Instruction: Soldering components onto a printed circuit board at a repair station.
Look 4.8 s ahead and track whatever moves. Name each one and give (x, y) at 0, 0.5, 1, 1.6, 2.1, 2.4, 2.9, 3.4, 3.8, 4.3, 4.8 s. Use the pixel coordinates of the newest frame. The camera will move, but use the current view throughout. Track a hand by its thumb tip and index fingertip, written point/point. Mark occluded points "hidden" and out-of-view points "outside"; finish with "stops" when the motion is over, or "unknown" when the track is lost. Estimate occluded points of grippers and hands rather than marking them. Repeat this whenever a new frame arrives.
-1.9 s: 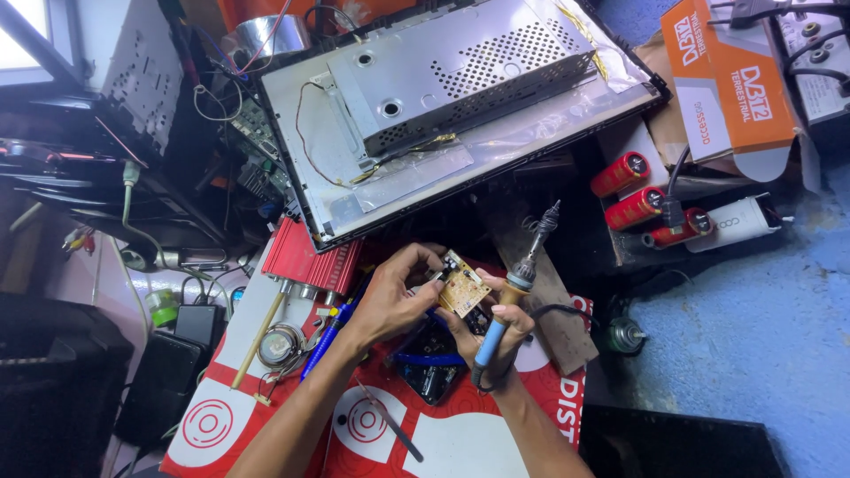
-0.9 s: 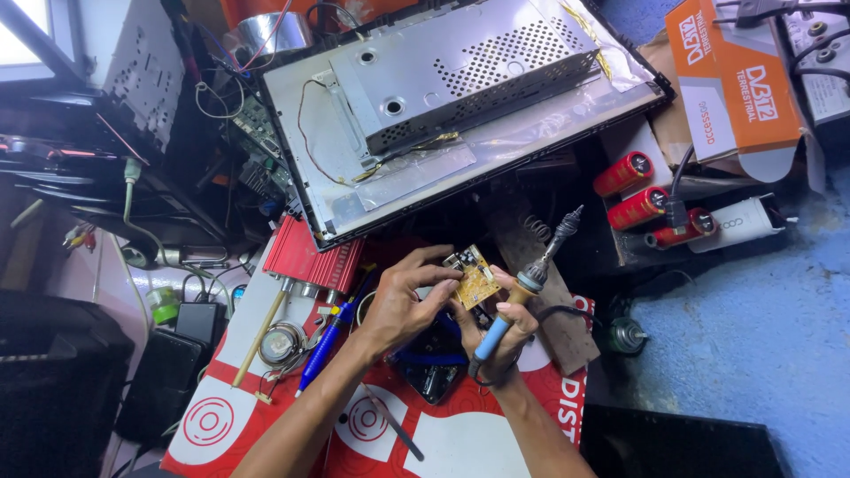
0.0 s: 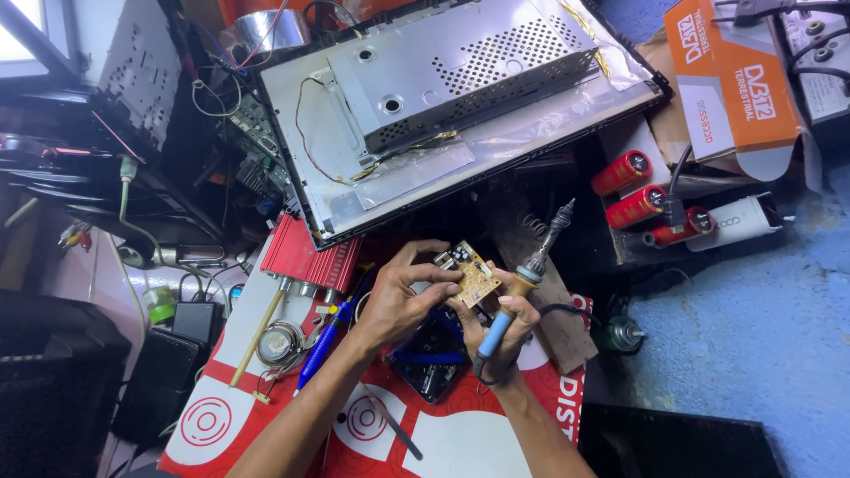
small circuit board: (469, 275) (470, 274) (472, 275) (471, 280) (474, 285) (478, 286) (479, 281) (474, 285) (481, 283) (469, 290) (461, 309)
metal tweezers: (394, 426) (394, 426) (394, 426) (394, 426) (394, 426) (394, 426) (394, 426) (394, 426) (394, 426) (412, 440) (430, 455)
left hand: (455, 285)/(461, 270) (454, 287)/(460, 273) (455, 283)/(463, 261) (441, 281)/(450, 247) (445, 294)/(456, 255) (448, 289)/(459, 254) (427, 266)/(428, 263) (424, 296)/(424, 296) (430, 430)/(432, 408) (425, 414)/(423, 420) (398, 401)/(408, 401)
right hand: (454, 298)/(506, 299) (455, 298)/(507, 297) (457, 296)/(510, 296) (459, 302)/(514, 300) (463, 303)/(513, 298) (460, 303)/(516, 299) (464, 295)/(516, 297) (458, 296)/(509, 296) (468, 306)/(512, 294) (459, 315)/(502, 296) (454, 334)/(496, 314)

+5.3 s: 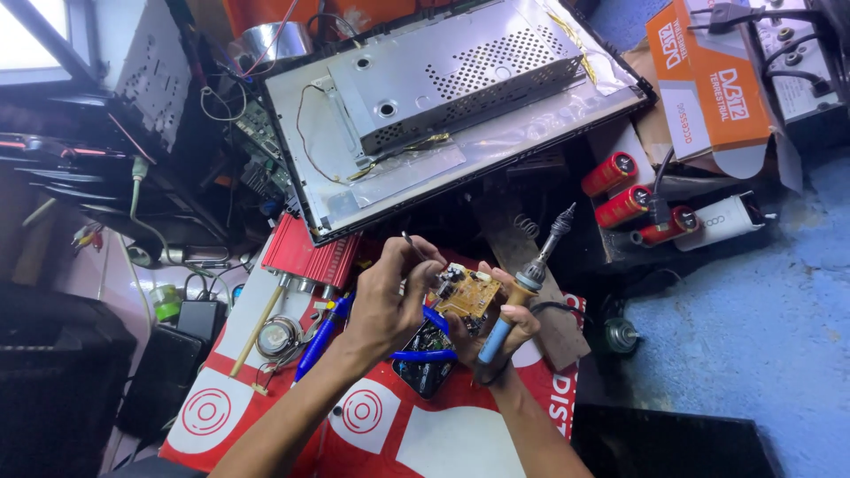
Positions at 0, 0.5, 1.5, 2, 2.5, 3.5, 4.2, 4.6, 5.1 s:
metal tweezers: (414, 248) (409, 259) (415, 241) (433, 242) (436, 245) (435, 251) (401, 265) (398, 265) (402, 273)
left hand: (433, 264)/(435, 250) (428, 301)/(418, 295) (427, 261)/(436, 253) (437, 270)/(445, 280) (440, 275)/(443, 290) (443, 281)/(444, 294) (421, 280)/(433, 270) (425, 297)/(428, 281) (442, 325)/(443, 306)
right hand: (448, 314)/(505, 311) (446, 307)/(511, 311) (445, 307)/(512, 315) (453, 306)/(517, 309) (456, 304)/(520, 305) (446, 306)/(513, 300) (440, 315)/(505, 306) (430, 317)/(492, 304) (438, 305)/(499, 303)

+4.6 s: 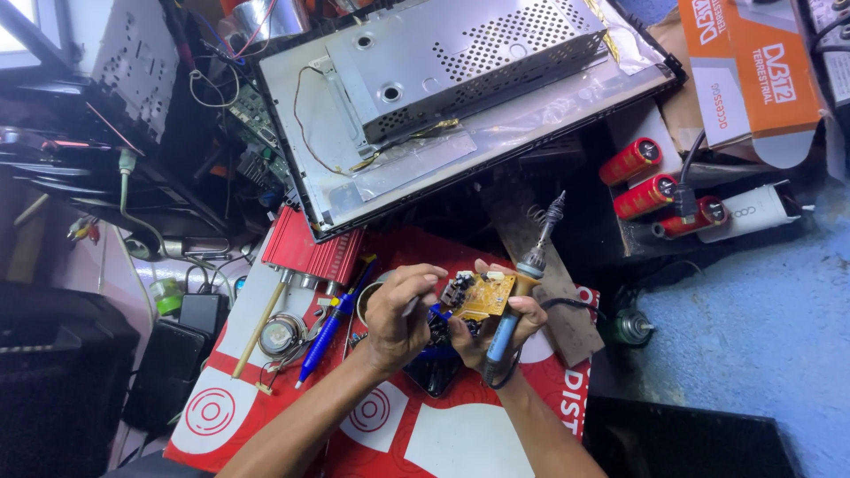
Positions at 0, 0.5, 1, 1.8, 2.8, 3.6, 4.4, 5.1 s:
small circuit board: (479, 293) (483, 289) (489, 289) (490, 291) (485, 290) (470, 278) (460, 274) (466, 272)
blue-handled soldering iron: (523, 285) (529, 283) (536, 287) (538, 289) (532, 292) (506, 274) stops
metal tweezers: (412, 304) (422, 331) (428, 339) (434, 351) (447, 352) (406, 274) (394, 247) (401, 246)
left hand: (433, 297)/(437, 279) (452, 328)/(453, 306) (464, 320)/(466, 293) (467, 328)/(470, 304) (474, 320)/(472, 307) (440, 273)/(445, 276) (419, 249)/(432, 258) (442, 262)/(439, 256)
right hand: (438, 314)/(502, 300) (446, 302)/(511, 300) (451, 305)/(516, 306) (446, 308)/(519, 312) (489, 306)/(510, 303) (432, 294)/(485, 287) (433, 301)/(480, 291) (438, 294)/(482, 285)

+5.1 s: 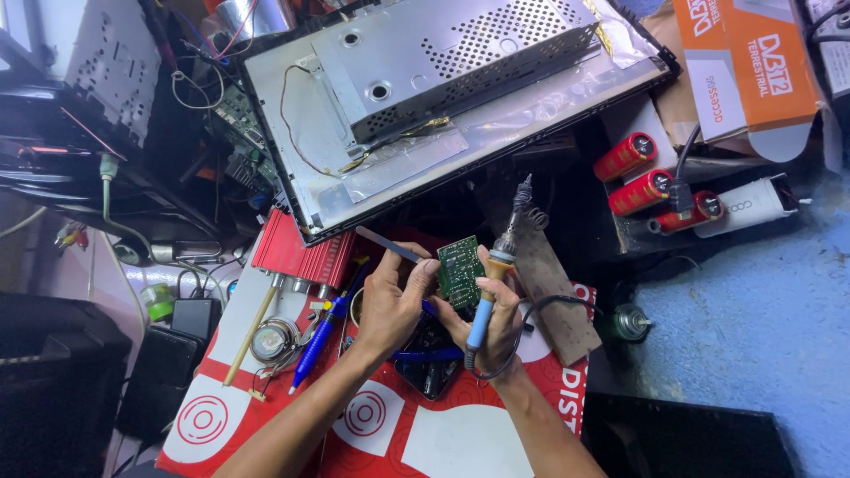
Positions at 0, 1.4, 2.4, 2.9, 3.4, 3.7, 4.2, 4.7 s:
small circuit board: (460, 272) (460, 273) (456, 299) (450, 303) stops
blue-handled soldering iron: (498, 271) (501, 270) (543, 284) (534, 352) (523, 365) (519, 366) (517, 366) (497, 381)
left hand: (435, 262)/(431, 256) (440, 266)/(431, 260) (443, 289)/(437, 281) (436, 287)/(428, 286) stops
right hand: (432, 295)/(475, 285) (436, 296)/(479, 284) (551, 304)/(558, 290) (550, 373)/(554, 364) (548, 376)/(546, 365) (536, 378)/(536, 367) (536, 379)/(536, 370) (495, 390)/(511, 391)

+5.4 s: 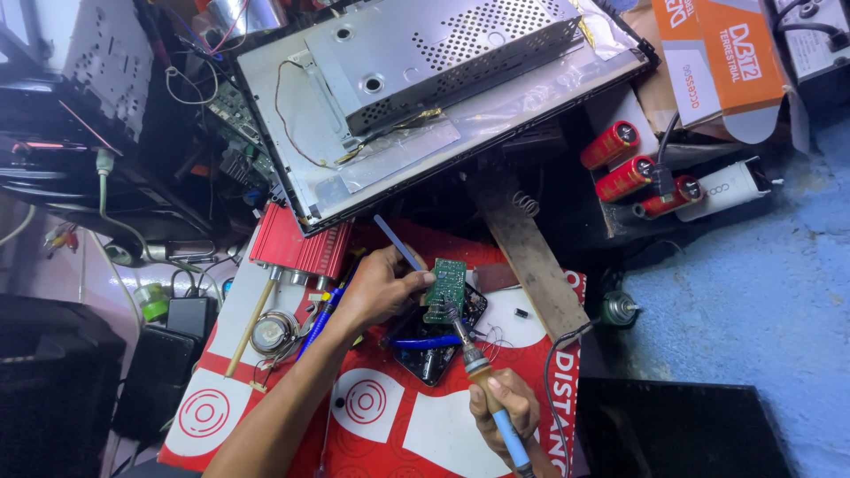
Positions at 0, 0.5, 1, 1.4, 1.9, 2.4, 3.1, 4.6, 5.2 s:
small circuit board: (445, 292) (445, 293) (445, 292) (445, 291) (442, 290) (442, 291) (443, 291) (439, 274) (438, 273)
blue-handled soldering iron: (482, 376) (482, 376) (480, 377) (482, 373) (493, 363) (497, 360) (496, 360) (488, 345) (481, 345)
left hand: (434, 275)/(423, 274) (434, 275)/(423, 273) (434, 276)/(423, 276) (431, 277)/(423, 278) (426, 275)/(419, 278) (426, 275)/(419, 276) (427, 276)/(420, 278) (422, 260)/(418, 264) (421, 261)/(417, 262)
right hand: (474, 390)/(492, 388) (474, 391)/(490, 388) (469, 392)/(489, 389) (476, 390)/(491, 386) (491, 382)/(508, 370) (495, 378)/(514, 363) (496, 376)/(508, 364) (487, 351)/(496, 351) (478, 354)/(488, 355)

